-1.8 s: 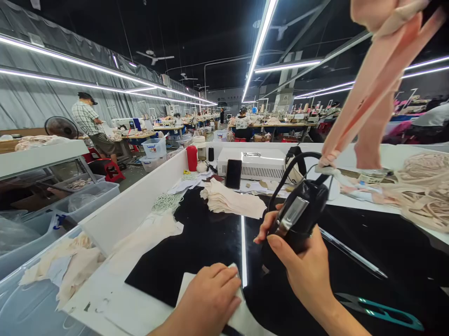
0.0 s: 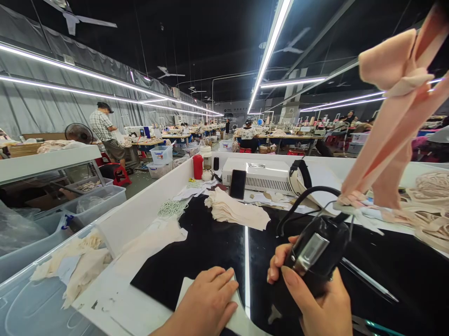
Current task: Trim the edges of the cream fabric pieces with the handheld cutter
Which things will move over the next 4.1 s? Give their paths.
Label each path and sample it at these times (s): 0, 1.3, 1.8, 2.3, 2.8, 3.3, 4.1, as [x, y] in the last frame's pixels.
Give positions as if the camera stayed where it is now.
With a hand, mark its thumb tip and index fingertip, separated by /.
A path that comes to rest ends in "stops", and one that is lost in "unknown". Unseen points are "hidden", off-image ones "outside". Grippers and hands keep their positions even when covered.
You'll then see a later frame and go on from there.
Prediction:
black handheld cutter: [314, 256] [313, 256] [325, 262] [332, 270] stops
cream fabric piece: [213, 306] [213, 305] [208, 298] [206, 297] stops
left hand: [237, 304]/[239, 287] [237, 301]/[240, 286] outside outside outside stops
right hand: [281, 258]/[290, 245] [281, 259]/[290, 246] [283, 263]/[299, 248] [289, 274]/[303, 255] [286, 274]/[303, 255] [289, 272]/[302, 254] [292, 276]/[304, 256]

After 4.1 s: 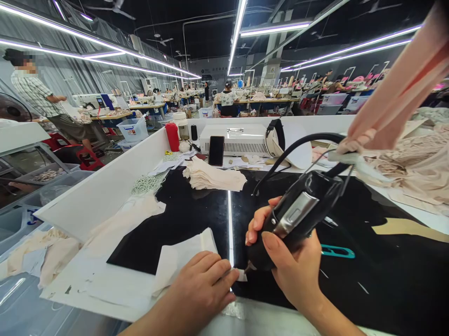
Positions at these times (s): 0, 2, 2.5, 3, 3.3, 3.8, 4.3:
black handheld cutter: [295, 217] [298, 231] [300, 228] [302, 226] [308, 226] [303, 228] [303, 226]
left hand: [240, 294]/[238, 273] [241, 292]/[236, 272] [236, 275]/[234, 271] [235, 284]/[233, 272] [233, 293]/[234, 275] [235, 295]/[234, 275] [232, 276]/[235, 273]

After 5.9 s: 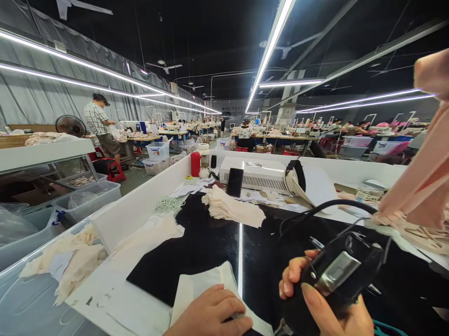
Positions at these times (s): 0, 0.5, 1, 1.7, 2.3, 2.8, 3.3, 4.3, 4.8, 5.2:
black handheld cutter: hidden [337, 274] [325, 269] [312, 256] [306, 255] [322, 261] [321, 263] [313, 271] stops
left hand: [250, 328]/[250, 323] [249, 328]/[250, 323] [248, 329]/[250, 323] outside/[255, 327] outside/[256, 327] outside/[255, 328] outside/[253, 328] outside/[250, 322] [246, 328]/[250, 323] [249, 335]/[250, 323]

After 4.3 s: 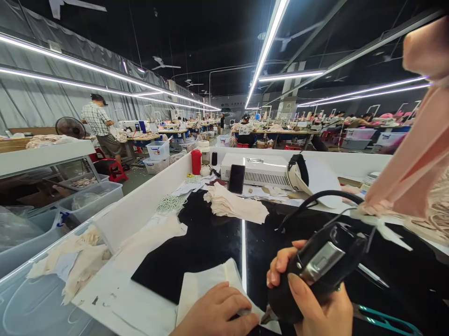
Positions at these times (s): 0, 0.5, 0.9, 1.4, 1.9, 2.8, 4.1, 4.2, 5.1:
black handheld cutter: [321, 268] [321, 267] [321, 268] [320, 268] [322, 259] [346, 270] [330, 265] [330, 266] [336, 267]
left hand: outside/[256, 318] [252, 324]/[256, 319] [256, 332]/[256, 319] [258, 331]/[257, 318] outside/[262, 321] outside/[260, 324] [253, 323]/[256, 317] [253, 324]/[256, 317] outside/[261, 324]
right hand: [287, 263]/[293, 249] [287, 262]/[293, 248] [289, 263]/[293, 248] [289, 263]/[294, 249] [286, 265]/[296, 249] [295, 266]/[306, 250] [294, 261]/[304, 251] unknown

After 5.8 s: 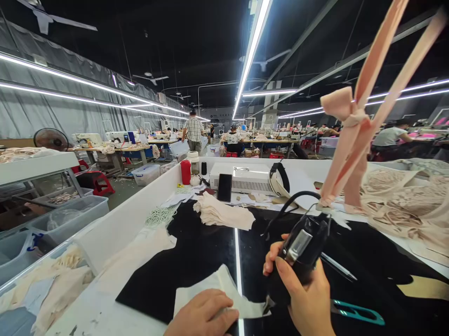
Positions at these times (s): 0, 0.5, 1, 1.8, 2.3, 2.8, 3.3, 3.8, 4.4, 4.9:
black handheld cutter: [300, 251] [293, 234] [291, 234] [293, 236] [280, 234] [269, 235] [261, 237] [272, 236] [274, 235] [269, 236]
cream fabric piece: [212, 290] hidden hidden [221, 318] [217, 327] [216, 332] stops
right hand: [273, 252]/[283, 241] [269, 234]/[278, 227] [268, 233]/[276, 226] [265, 239]/[277, 234] [255, 239]/[265, 238] [246, 241]/[256, 236] [239, 244]/[248, 232] [247, 240]/[256, 236] stops

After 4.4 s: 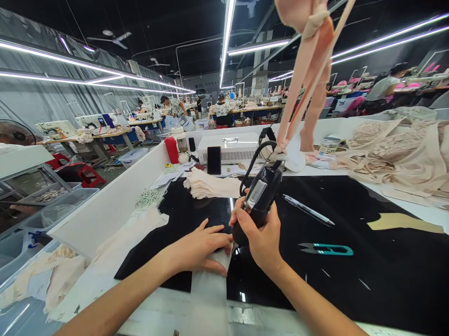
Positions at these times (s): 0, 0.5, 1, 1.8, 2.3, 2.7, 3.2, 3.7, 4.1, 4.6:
black handheld cutter: [259, 199] [254, 201] [255, 204] [256, 211] stops
cream fabric piece: [210, 286] [210, 286] [210, 286] [210, 287] [213, 279] [212, 276] [211, 289] [211, 287] [212, 279] [224, 262]
left hand: [227, 275]/[229, 259] [228, 275]/[230, 259] [228, 275]/[234, 256] [227, 280]/[240, 252] [229, 278]/[236, 258] [228, 277]/[233, 260] [227, 281]/[235, 255] [227, 279]/[235, 258] [230, 277]/[232, 256] [217, 274]/[213, 274]
right hand: [233, 208]/[243, 202] [232, 208]/[241, 201] [231, 213]/[240, 203] [230, 223]/[241, 209] [236, 218]/[246, 205] stops

